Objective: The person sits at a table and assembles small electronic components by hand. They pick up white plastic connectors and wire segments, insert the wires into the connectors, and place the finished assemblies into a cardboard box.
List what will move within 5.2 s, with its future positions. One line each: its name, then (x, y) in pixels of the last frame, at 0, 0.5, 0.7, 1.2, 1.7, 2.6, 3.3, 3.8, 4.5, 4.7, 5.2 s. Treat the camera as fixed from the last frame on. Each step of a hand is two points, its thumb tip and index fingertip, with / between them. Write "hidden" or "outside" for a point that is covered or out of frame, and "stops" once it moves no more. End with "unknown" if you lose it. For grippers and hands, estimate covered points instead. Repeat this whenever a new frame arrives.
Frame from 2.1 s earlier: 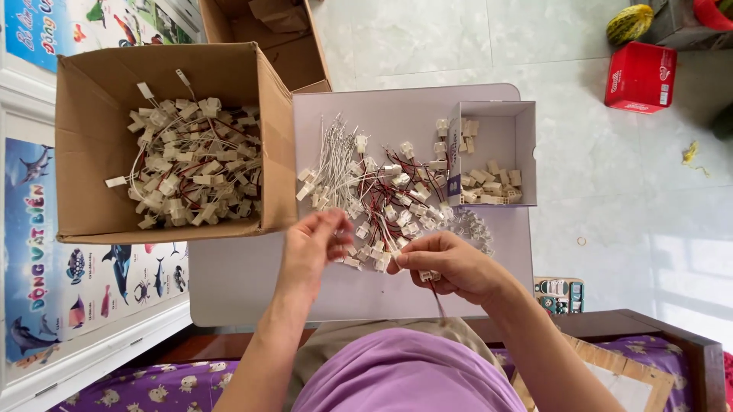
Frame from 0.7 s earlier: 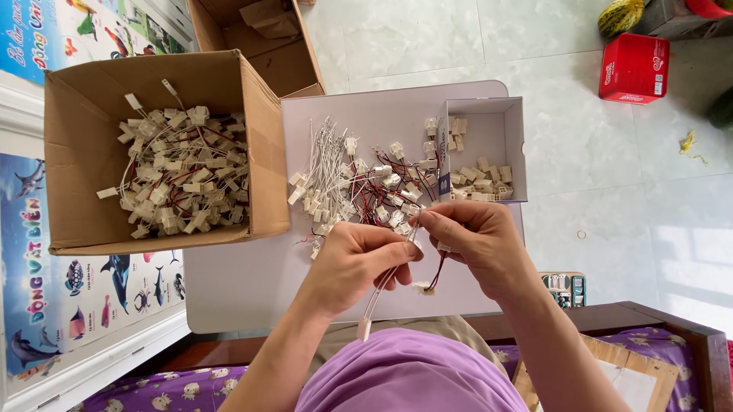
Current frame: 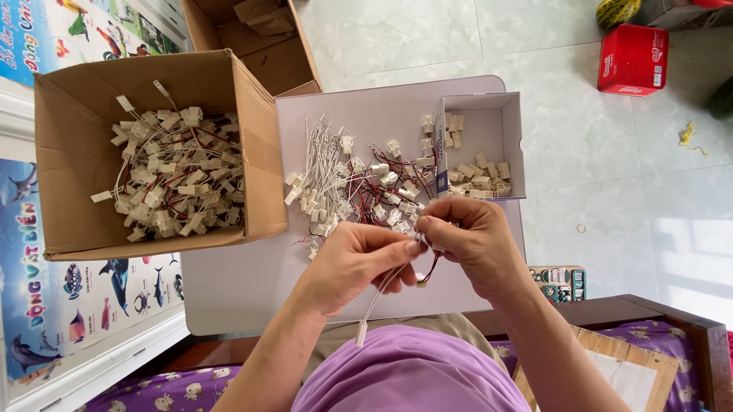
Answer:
red-black wire with white connectors: (432, 267) (421, 270) (422, 242) (423, 248) (451, 258) (490, 273) (461, 233) (464, 234) hidden hidden hidden
white wire pair with plug: (374, 300) (405, 230) (340, 320) (343, 322) (356, 318) (459, 276) hidden hidden hidden hidden hidden
left hand: (414, 246)/(423, 255) (407, 231)/(414, 240) (415, 248)/(414, 261) (413, 256)/(414, 267) (417, 250)/(423, 261) (449, 221)/(447, 223) (455, 227)/(459, 214) (456, 239)/(459, 218) (258, 166)/(236, 138) (384, 191)/(392, 182) (397, 202)/(398, 171)
right hand: (424, 222)/(420, 226) (427, 215)/(419, 222) (437, 203)/(426, 219) (431, 210)/(423, 221) (422, 225)/(415, 225) (514, 236)/(496, 245) (472, 216)/(462, 220) (475, 211)/(476, 217) (487, 201)/(474, 216) (447, 217)/(439, 220) (407, 234)/(402, 234)

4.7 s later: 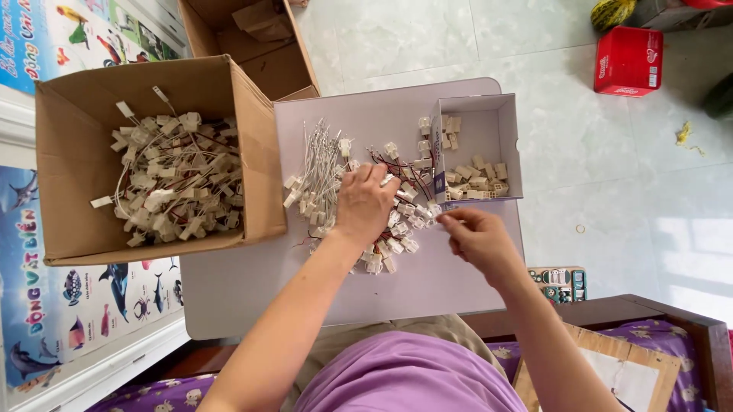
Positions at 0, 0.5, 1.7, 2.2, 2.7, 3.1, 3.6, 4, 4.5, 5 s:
red-black wire with white plug: hidden (382, 206) (421, 223) (424, 232) (431, 244) (391, 280) (416, 274) (507, 289) (460, 263) (416, 248)
white plastic connector housing: hidden (413, 224) (434, 220) (451, 226) (455, 227) (442, 236) (463, 235) (533, 271) (495, 256) (451, 237)
left hand: (384, 192)/(392, 183) (397, 202)/(397, 172) (422, 223)/(429, 227) (415, 238)/(411, 249) (422, 250)/(418, 261) (422, 244)/(420, 253) (454, 244)/(451, 254) (472, 251)/(472, 246) (463, 245)/(480, 232) (439, 244)/(440, 229)
right hand: (447, 217)/(440, 221) (408, 235)/(402, 235) (448, 214)/(434, 212) (463, 232)/(447, 214) (460, 237)/(456, 214) (449, 246)/(443, 229) (479, 235)/(463, 221) (543, 257)/(533, 261) (474, 242)/(464, 249) (466, 228)/(460, 229)

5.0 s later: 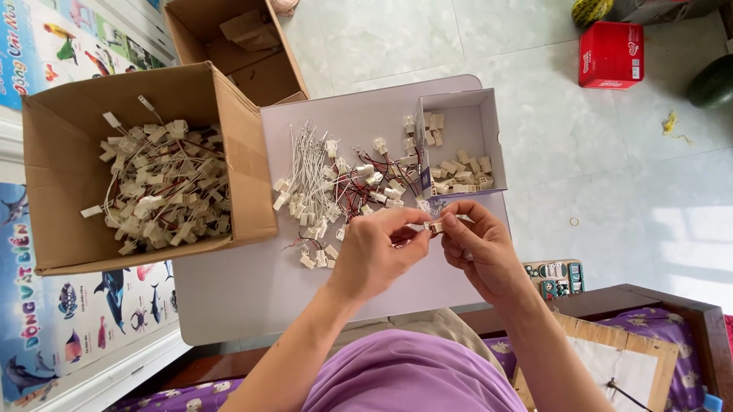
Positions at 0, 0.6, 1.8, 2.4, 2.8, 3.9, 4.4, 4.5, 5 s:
red-black wire with white plug: (403, 239) (393, 262) (347, 270) (337, 272) (360, 267) (388, 242) (392, 238) (394, 240) (398, 251)
white plastic connector housing: (436, 227) (419, 246) hidden (371, 247) (385, 258) hidden (422, 225) (424, 225) (422, 232)
white wire pair with plug: hidden hidden hidden (343, 208) (346, 214) (364, 200) (386, 202) (389, 204) (397, 218)
left hand: (425, 233)/(425, 218) (418, 252)/(419, 241) (324, 225)/(326, 225) (307, 195)/(325, 208) (333, 209)/(356, 206) (348, 186)/(364, 182) (377, 206)/(394, 214) (379, 210)/(395, 216) (386, 224)/(402, 239)
right hand: (452, 217)/(446, 218) (427, 235)/(428, 241) (359, 234)/(352, 242) (357, 228)/(347, 246) (368, 237)/(353, 254) (390, 221)/(374, 203) (415, 197)/(403, 192) (416, 197)/(405, 196) (413, 202)/(405, 206)

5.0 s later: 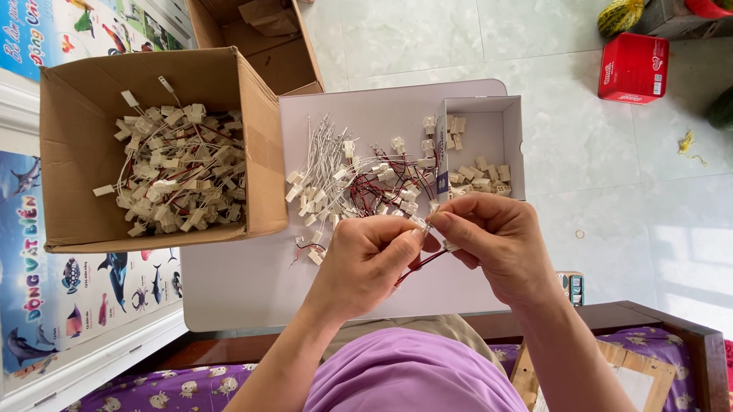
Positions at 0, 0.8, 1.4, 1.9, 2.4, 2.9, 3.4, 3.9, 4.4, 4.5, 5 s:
red-black wire with white plug: (424, 262) (408, 229) (425, 239) hidden hidden hidden hidden hidden (454, 231) (461, 229) (489, 212)
white plastic connector housing: (450, 245) (446, 232) (442, 239) (435, 241) (439, 237) (440, 236) (442, 234) (466, 234) (488, 233) (495, 233) (517, 236)
white wire pair with plug: (426, 229) (430, 242) (429, 244) (426, 235) (431, 235) (416, 243) (422, 241) (432, 245) (441, 248) (436, 251) (449, 241)
left hand: (415, 234)/(430, 251) (413, 250)/(422, 269) (416, 245)/(421, 269) (427, 240)/(426, 268) (432, 243)/(424, 252) (433, 245)/(425, 244) (438, 238)/(427, 241) (429, 232)/(426, 241) (416, 223)/(429, 251) (411, 222)/(430, 251) (427, 259)/(437, 211)
right hand: (444, 214)/(434, 216) (463, 211)/(446, 221) (444, 223)/(435, 226) (445, 228)/(435, 229) (451, 224)/(443, 223) (451, 222)/(438, 224) (451, 219)/(435, 226) (442, 224)/(430, 224) (506, 216)/(484, 225) (515, 216)/(493, 225) (539, 225)/(517, 224)

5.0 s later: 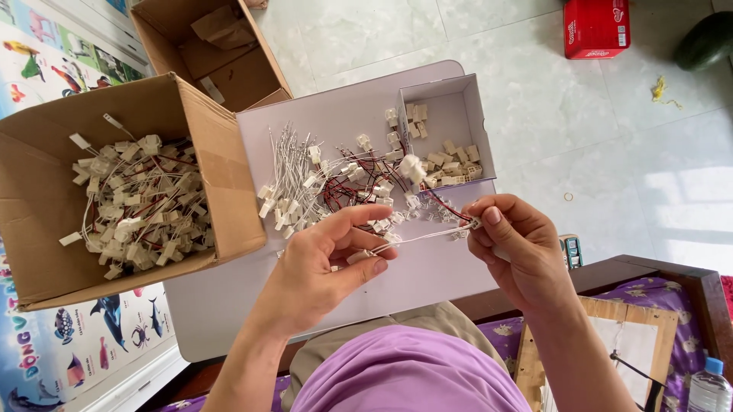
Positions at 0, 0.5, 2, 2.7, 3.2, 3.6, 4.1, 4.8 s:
red-black wire with white plug: (444, 204) (504, 245) (402, 234) hidden hidden hidden hidden hidden
white plastic connector housing: (474, 223) (546, 240) (430, 226) hidden hidden hidden hidden hidden
white wire pair with plug: (407, 240) (508, 270) (389, 243) hidden hidden hidden hidden hidden
red-black wire with white plug: hidden hidden hidden hidden hidden (352, 177) (357, 228) (326, 232)
left hand: (384, 264)/(388, 213) (448, 237)/(446, 234) (424, 238)/(425, 215) (399, 248)/(401, 233) (321, 201)/(320, 200) (347, 185)/(337, 177) (345, 232)/(348, 225) (324, 215)/(333, 211)
right hand: (493, 209)/(473, 211) (561, 213)/(545, 229) (447, 215)/(448, 220) (411, 226)/(411, 232) (422, 208)/(414, 223) (405, 208)/(397, 221) (376, 227)/(371, 228) (378, 244)/(366, 256)

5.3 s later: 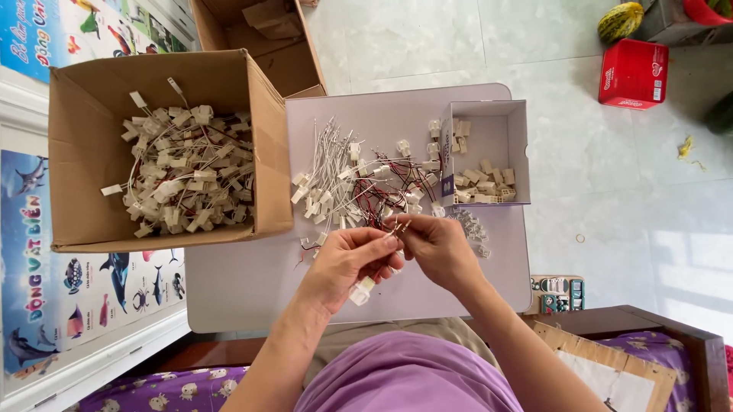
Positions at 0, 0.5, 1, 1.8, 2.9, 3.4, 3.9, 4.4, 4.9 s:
red-black wire with white plug: (376, 265) (383, 224) (379, 259) (403, 247) (374, 295) (383, 254) (434, 256) (496, 286) (468, 253)
white plastic connector housing: hidden hidden hidden (419, 233) (419, 241) (421, 255) (437, 258) (517, 281) (482, 255)
left hand: (386, 236)/(393, 242) (370, 228)/(377, 224) (391, 248)/(395, 253) (397, 252)/(390, 263) (405, 253)/(404, 261) (413, 255)/(411, 259) (433, 258)/(425, 261) (459, 241)/(456, 241) (478, 243)/(475, 238)
right hand: (397, 237)/(388, 230) (397, 212)/(384, 209) (401, 222)/(389, 231) (434, 224)/(418, 212) (433, 240)/(417, 224) (441, 240)/(427, 246) (446, 249)/(437, 251) (526, 265)/(512, 275) (486, 240)/(474, 255)

